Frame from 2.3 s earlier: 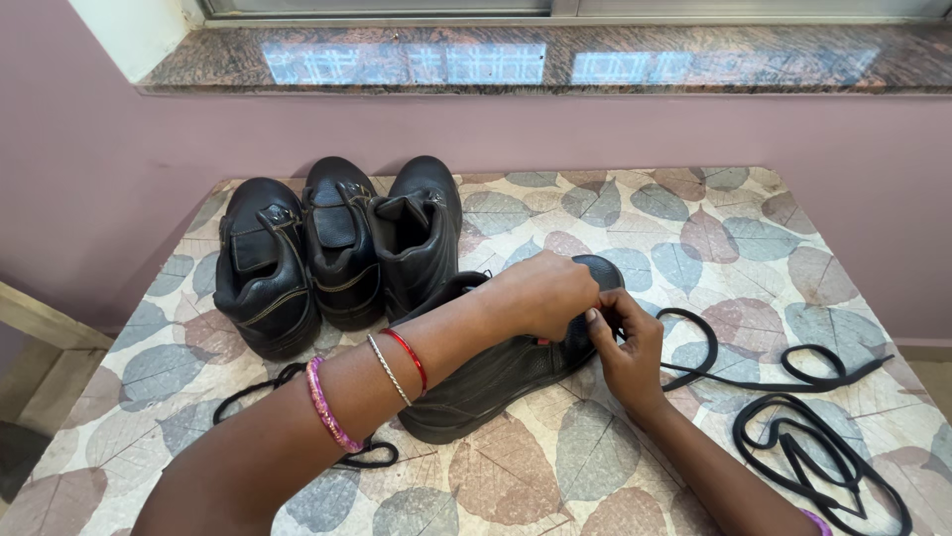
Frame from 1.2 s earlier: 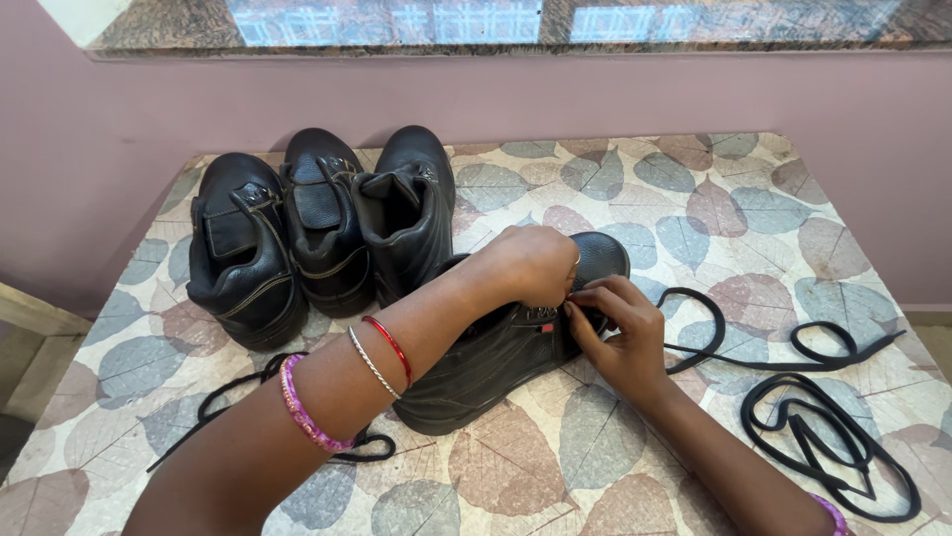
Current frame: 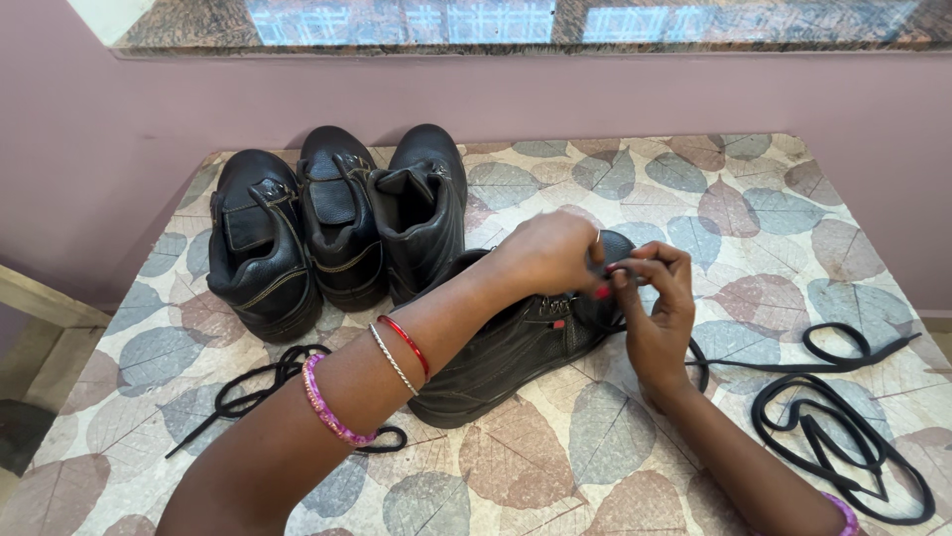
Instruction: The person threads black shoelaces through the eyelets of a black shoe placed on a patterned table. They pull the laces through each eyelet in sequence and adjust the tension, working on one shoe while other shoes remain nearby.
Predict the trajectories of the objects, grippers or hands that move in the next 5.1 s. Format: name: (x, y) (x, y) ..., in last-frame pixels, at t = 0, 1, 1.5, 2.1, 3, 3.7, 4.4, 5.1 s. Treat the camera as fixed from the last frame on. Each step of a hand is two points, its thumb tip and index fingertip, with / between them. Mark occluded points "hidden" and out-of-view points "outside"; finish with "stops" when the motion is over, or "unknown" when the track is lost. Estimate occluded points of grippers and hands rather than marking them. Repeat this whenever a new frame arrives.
black shoelace: (702, 362) (694, 334) (696, 322) (659, 299) (641, 240) (652, 254) (655, 241) (635, 319)
left hand: (598, 292)/(592, 265) (600, 257)/(598, 256) (608, 287)/(601, 251) (593, 182)/(604, 178) (567, 134)/(577, 128) (568, 187)/(540, 200) (613, 207)/(601, 208) (617, 286)/(611, 240)
right hand: (613, 276)/(610, 271) (624, 267)/(614, 261) (602, 280)/(603, 273) (595, 295)/(593, 292) (617, 284)/(665, 222) (695, 255)/(682, 244) (700, 242)/(700, 231) (631, 268)/(636, 282)

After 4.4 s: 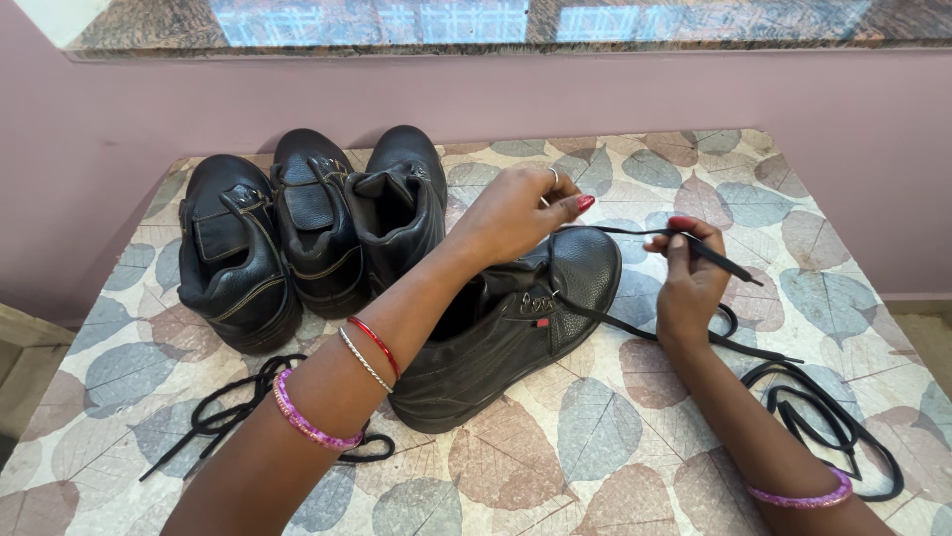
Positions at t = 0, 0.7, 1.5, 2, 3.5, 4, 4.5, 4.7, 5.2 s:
black shoelace: (632, 234) (616, 312) (625, 241) (629, 239) (627, 292) (669, 298) (659, 294) (664, 292) (670, 278)
left hand: (589, 201)/(578, 203) (597, 279)/(589, 234) (579, 178)/(599, 174) (557, 189)/(564, 174) (558, 254)/(585, 236) (579, 246)/(593, 240) (521, 248)/(509, 238) (519, 249)/(506, 238) (509, 244)/(500, 243)
right hand: (675, 234)/(675, 223) (609, 261)/(615, 276) (661, 232)/(661, 225) (685, 256)/(698, 226) (603, 264)/(635, 227) (584, 278)/(592, 254) (562, 251)/(563, 239) (554, 242)/(559, 235) (552, 244)/(555, 232)

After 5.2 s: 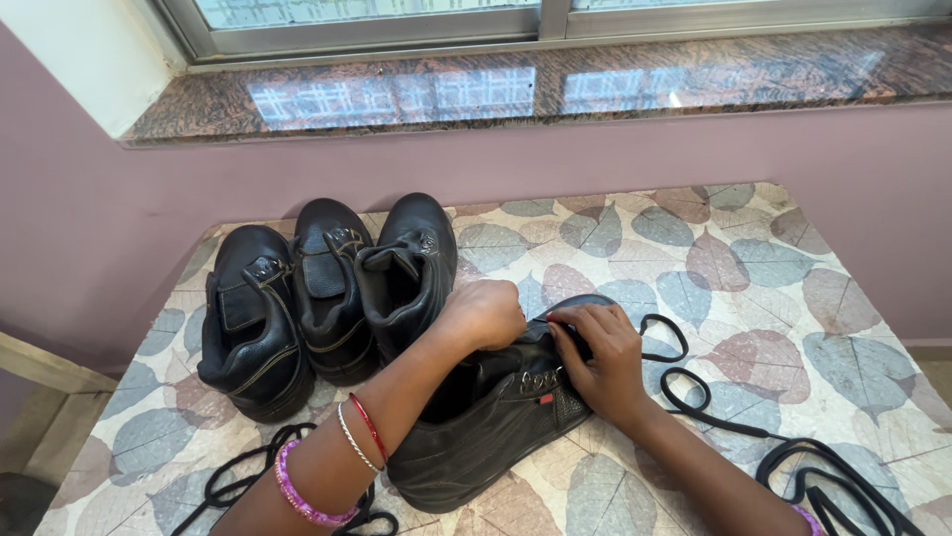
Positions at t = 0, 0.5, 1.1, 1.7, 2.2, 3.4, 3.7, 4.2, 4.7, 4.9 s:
black shoelace: (672, 368) (669, 368) (669, 371) (671, 381) (669, 373) (668, 372) (665, 372) (656, 368) (596, 397) (592, 389)
left hand: (514, 318)/(506, 315) (521, 315)/(507, 314) (529, 319)/(524, 317) (520, 329)/(512, 328) (533, 332)/(525, 331) (522, 324)/(508, 319) (513, 328)/(521, 327) (514, 317)/(508, 313) (515, 275)/(509, 263) (542, 244)/(529, 248)
right hand: (553, 327)/(555, 316) (554, 327)/(553, 318) (550, 351)/(546, 340) (552, 359)/(548, 350) (555, 345)/(553, 336) (550, 336)/(548, 327) (546, 339)/(546, 329) (552, 323)/(545, 315) (531, 312)/(531, 304) (538, 270)/(534, 270)

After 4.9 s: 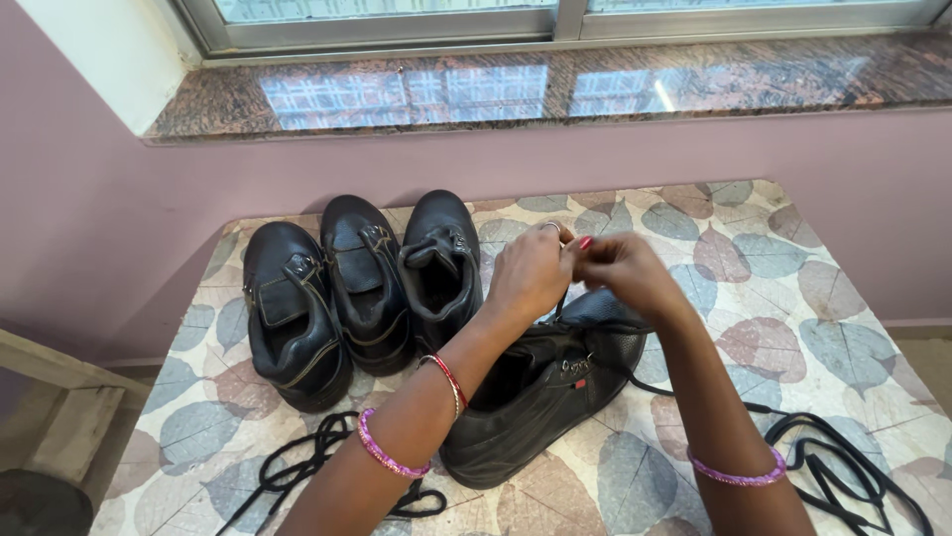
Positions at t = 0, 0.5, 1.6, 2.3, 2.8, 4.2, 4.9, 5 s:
black shoelace: (628, 372) (612, 339) (607, 265) (544, 291) (599, 295) (597, 353) stops
left hand: (582, 239)/(566, 243) (582, 240)/(575, 253) (552, 198)/(565, 197) (519, 188)/(534, 184) (569, 229)/(560, 196) (568, 343)/(582, 343) (569, 341)/(589, 338) (570, 342)/(590, 336)
right hand: (573, 263)/(567, 263) (634, 221)/(636, 205) (645, 182)/(644, 172) (597, 348)/(593, 325) (614, 307)/(609, 295) (592, 369)/(592, 351) stops

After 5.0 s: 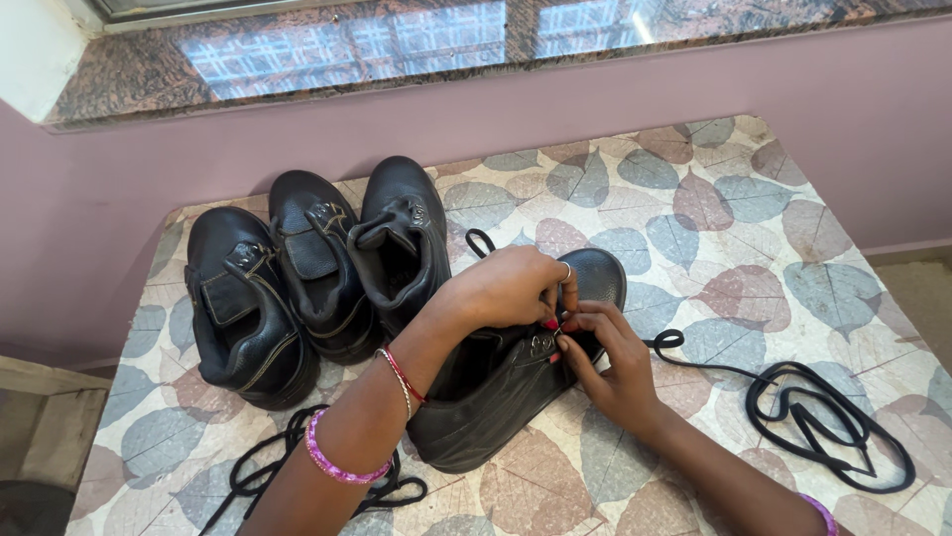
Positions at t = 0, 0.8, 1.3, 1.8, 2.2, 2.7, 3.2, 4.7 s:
black shoelace: (573, 325) (588, 312) (602, 313) (621, 296) (620, 284) (633, 287) (617, 292) (684, 328)
left hand: (543, 313)/(564, 304) (558, 334)/(562, 332) (609, 299)/(608, 291) (608, 297)/(594, 289) (608, 298)/(606, 279) (571, 334)/(565, 321) (617, 284)/(611, 271) (639, 381)/(642, 374)
right hand: (562, 342)/(567, 326) (596, 326)/(595, 324) (597, 318)/(588, 311) (614, 308)/(602, 304) (601, 329)/(583, 302) (624, 303)/(609, 301) (588, 335)/(577, 332) (634, 282)/(619, 284)

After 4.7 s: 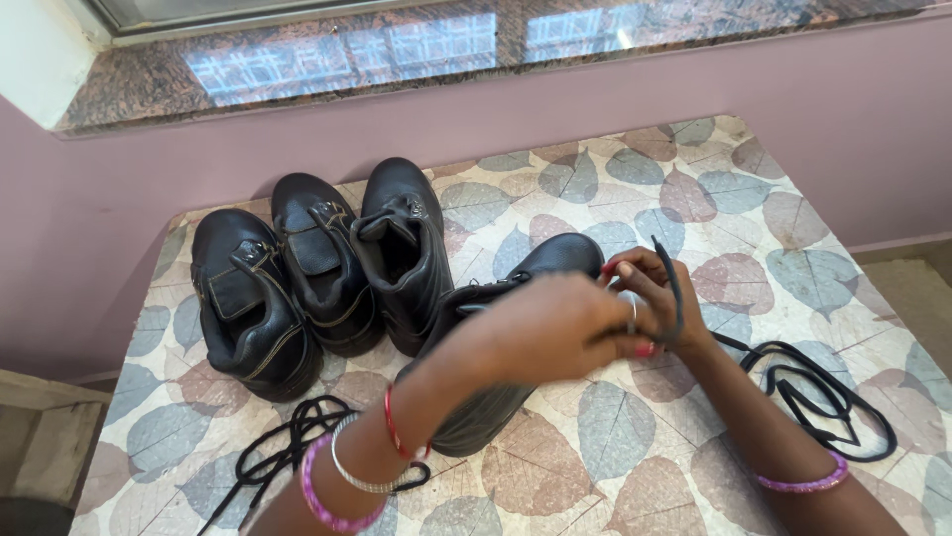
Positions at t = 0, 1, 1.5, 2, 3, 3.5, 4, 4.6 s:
black shoelace: (669, 305) (631, 324) (620, 277) (603, 248) (606, 340) (568, 371) (580, 367) (576, 354)
left hand: (628, 350)/(631, 347) (642, 316)/(624, 271) (597, 248)/(589, 233) (571, 259)/(575, 251) (550, 272)/(544, 262) (562, 263)/(552, 238) (510, 269)/(498, 265) (497, 262)/(496, 260)
right hand: (622, 268)/(608, 271) (647, 251)/(636, 230) (628, 239)/(608, 216) (657, 207)/(640, 198) (668, 266)/(635, 279) (560, 286)/(543, 251) (547, 247)/(542, 239) (535, 259)/(534, 252)

